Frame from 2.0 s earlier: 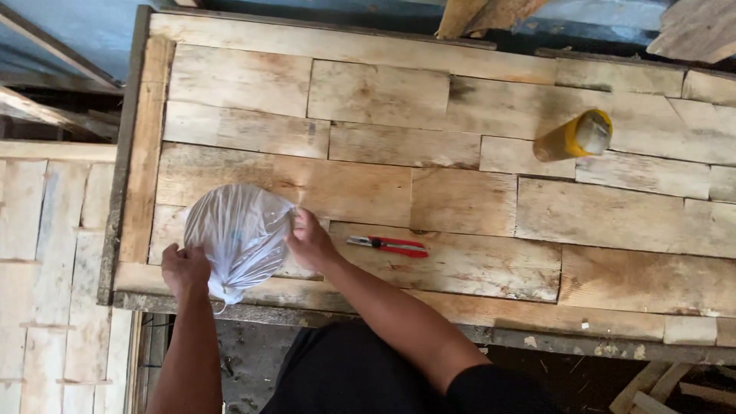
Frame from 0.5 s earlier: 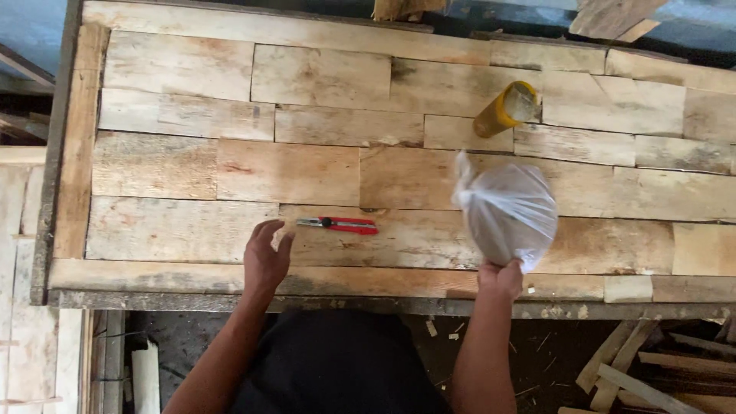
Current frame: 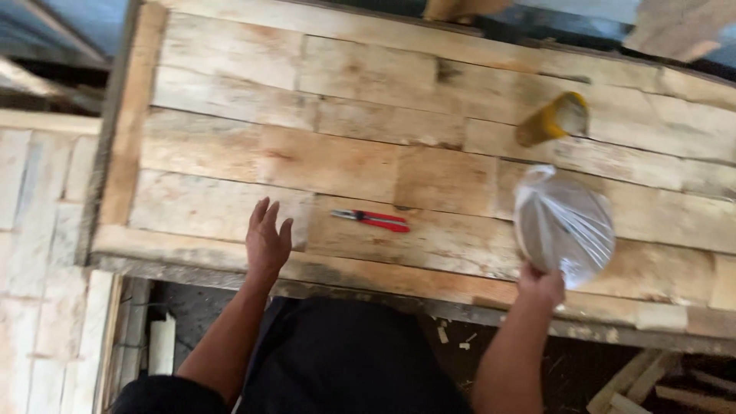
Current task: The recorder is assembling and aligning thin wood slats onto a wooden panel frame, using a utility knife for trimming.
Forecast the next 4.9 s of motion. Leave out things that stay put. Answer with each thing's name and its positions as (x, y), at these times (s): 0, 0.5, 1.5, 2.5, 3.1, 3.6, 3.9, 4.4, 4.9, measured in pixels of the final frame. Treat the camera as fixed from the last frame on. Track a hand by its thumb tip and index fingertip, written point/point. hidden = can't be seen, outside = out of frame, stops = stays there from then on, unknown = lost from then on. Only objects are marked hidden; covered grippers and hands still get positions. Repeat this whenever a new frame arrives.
left hand: (288, 220)/(275, 204) (264, 186)/(271, 163) (263, 176)/(271, 151) (269, 177)/(275, 150) (198, 161)/(171, 133) (213, 127)/(209, 103) (222, 114)/(223, 88) (225, 115)/(228, 89) (220, 111)/(224, 85)
right hand: (559, 267)/(551, 256) (362, 200)/(363, 184) (311, 195)/(320, 152) (382, 190)/(417, 174) (247, 184)/(258, 147) (258, 135)/(261, 100) (257, 135)/(251, 100) (254, 130)/(247, 97) (262, 129)/(255, 97)

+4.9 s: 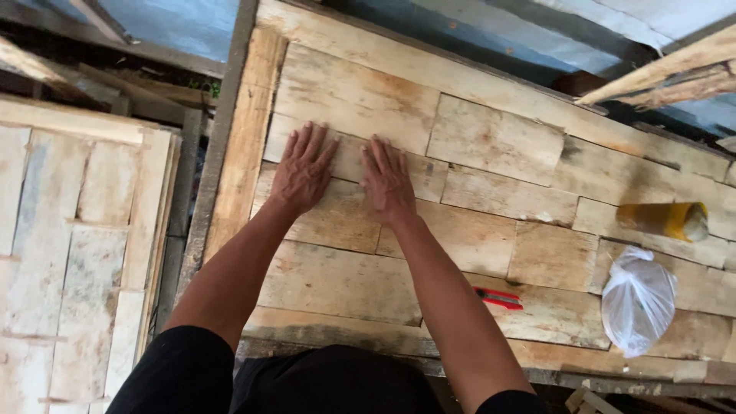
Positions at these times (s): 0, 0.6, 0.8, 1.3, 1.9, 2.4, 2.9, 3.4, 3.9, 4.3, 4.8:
left hand: (331, 167)/(336, 136) (328, 163)/(335, 132) (325, 165)/(334, 129) (335, 161)/(313, 121) (300, 131)/(269, 91) (296, 96)/(276, 47) (297, 93)/(273, 42) (307, 94)/(283, 38) (296, 98)/(275, 48) (354, 165)/(338, 121) (354, 167)/(336, 123)
right hand: (366, 183)/(362, 148) (406, 177)/(443, 159) (407, 161)/(441, 140) (403, 145)/(431, 115) (405, 145)/(430, 115) (404, 145)/(430, 115) (403, 146)/(428, 116) (404, 149)/(430, 119) (404, 151)/(428, 121) (389, 138)/(416, 106) (315, 134)/(302, 84)

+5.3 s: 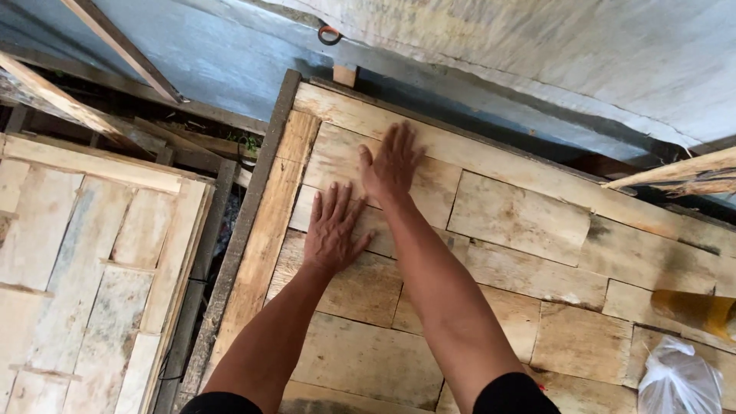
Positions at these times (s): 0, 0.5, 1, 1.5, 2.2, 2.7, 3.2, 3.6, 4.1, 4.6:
left hand: (373, 233)/(362, 192) (374, 233)/(363, 193) (374, 233)/(365, 194) (377, 231)/(368, 191) (379, 230)/(370, 190) (390, 235)/(376, 187) (454, 253)/(460, 222) (457, 253)/(463, 215) stops
right hand: (353, 148)/(389, 117) (330, 159)/(338, 119) (414, 184)/(440, 147) (461, 216)/(477, 182) (455, 220)/(477, 190) (540, 242)/(573, 235) (551, 234)/(581, 218) (550, 233)/(583, 221) (557, 233)/(582, 219) (581, 218)/(585, 216)

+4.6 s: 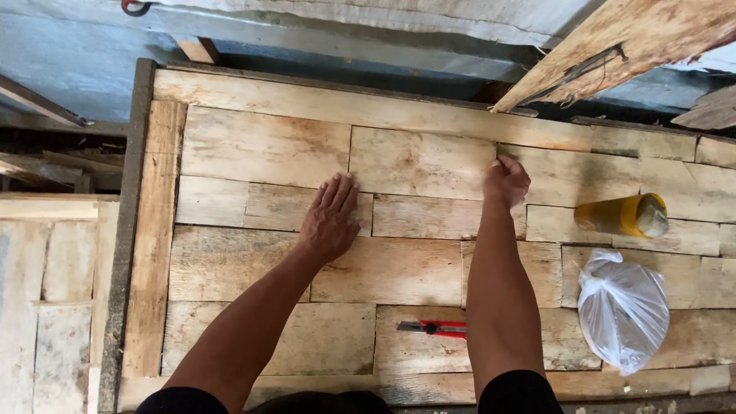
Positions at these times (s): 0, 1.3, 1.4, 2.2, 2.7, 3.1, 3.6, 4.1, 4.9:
left hand: (359, 222)/(355, 181) (361, 221)/(354, 181) (361, 221)/(354, 181) (357, 220)/(349, 179) (298, 236)/(269, 204) (299, 241)/(268, 204) (293, 240)/(269, 206) (294, 246)/(270, 211) (238, 313)/(189, 291)
right hand: (496, 163)/(500, 160) (427, 159)/(455, 133) (428, 158)/(455, 133) (390, 229)/(411, 201) (357, 237)/(376, 204) (356, 235)/(372, 202) (354, 237)/(371, 204) (395, 257)/(407, 231) (340, 320)/(360, 284)

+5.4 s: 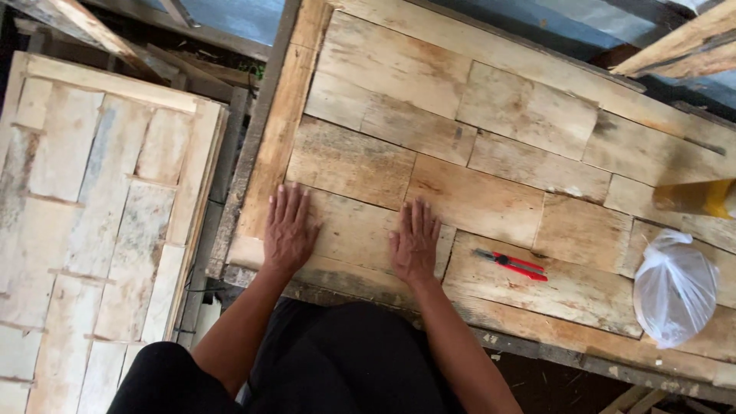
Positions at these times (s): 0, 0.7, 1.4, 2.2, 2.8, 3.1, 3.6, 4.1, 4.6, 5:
white knotted plastic bag: (675, 290) (675, 290) (675, 290) (675, 290) (675, 290) (675, 290) (675, 290) (678, 302) (674, 294) (655, 290)
left hand: (320, 222)/(304, 189) (271, 228)/(255, 205) (325, 245)/(278, 221) (393, 274)/(385, 243) (454, 299)/(464, 273) (459, 299)/(468, 275) (461, 300)/(469, 276) (462, 299)/(471, 274) (462, 292)/(468, 265) (453, 295)/(454, 263)
right hand: (392, 232)/(407, 203) (391, 231)/(405, 203) (435, 279)/(443, 253) (507, 296)/(532, 277) (489, 305)/(509, 282) (490, 306)/(510, 282) (578, 279)/(612, 266) (625, 300)/(656, 293) (623, 316)/(661, 323) (666, 314)/(700, 324)

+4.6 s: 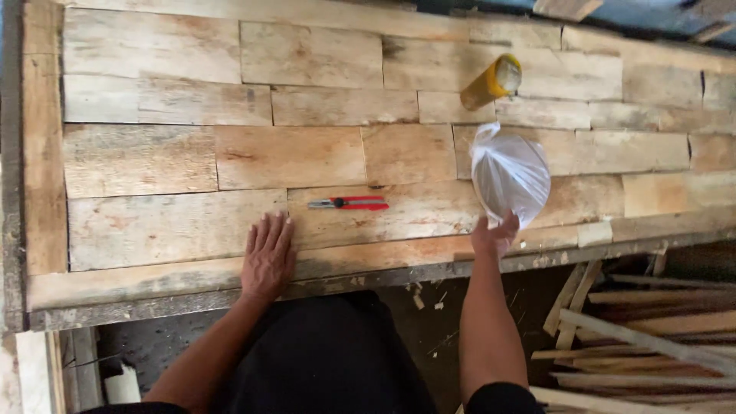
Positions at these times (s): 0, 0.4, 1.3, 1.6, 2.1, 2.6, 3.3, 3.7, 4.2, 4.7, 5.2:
white knotted plastic bag: (511, 178) (502, 183) (519, 176) (524, 179) (551, 182) (561, 186) stops
left hand: (293, 246)/(287, 219) (295, 254)/(279, 223) (386, 265)/(378, 236) (385, 264)/(377, 236) (385, 262)/(378, 233) (387, 218)/(379, 208) (357, 167)/(356, 162) (352, 172)/(353, 161) (350, 173)/(352, 164) (352, 170)/(352, 164) (351, 165)/(354, 161)
right hand: (484, 216)/(515, 209) (520, 199)/(550, 197) (459, 186)/(465, 153) (470, 180)/(477, 152) (507, 174)/(518, 151) (470, 173)/(474, 158) (449, 169)/(447, 163) (452, 170)/(449, 164) stops

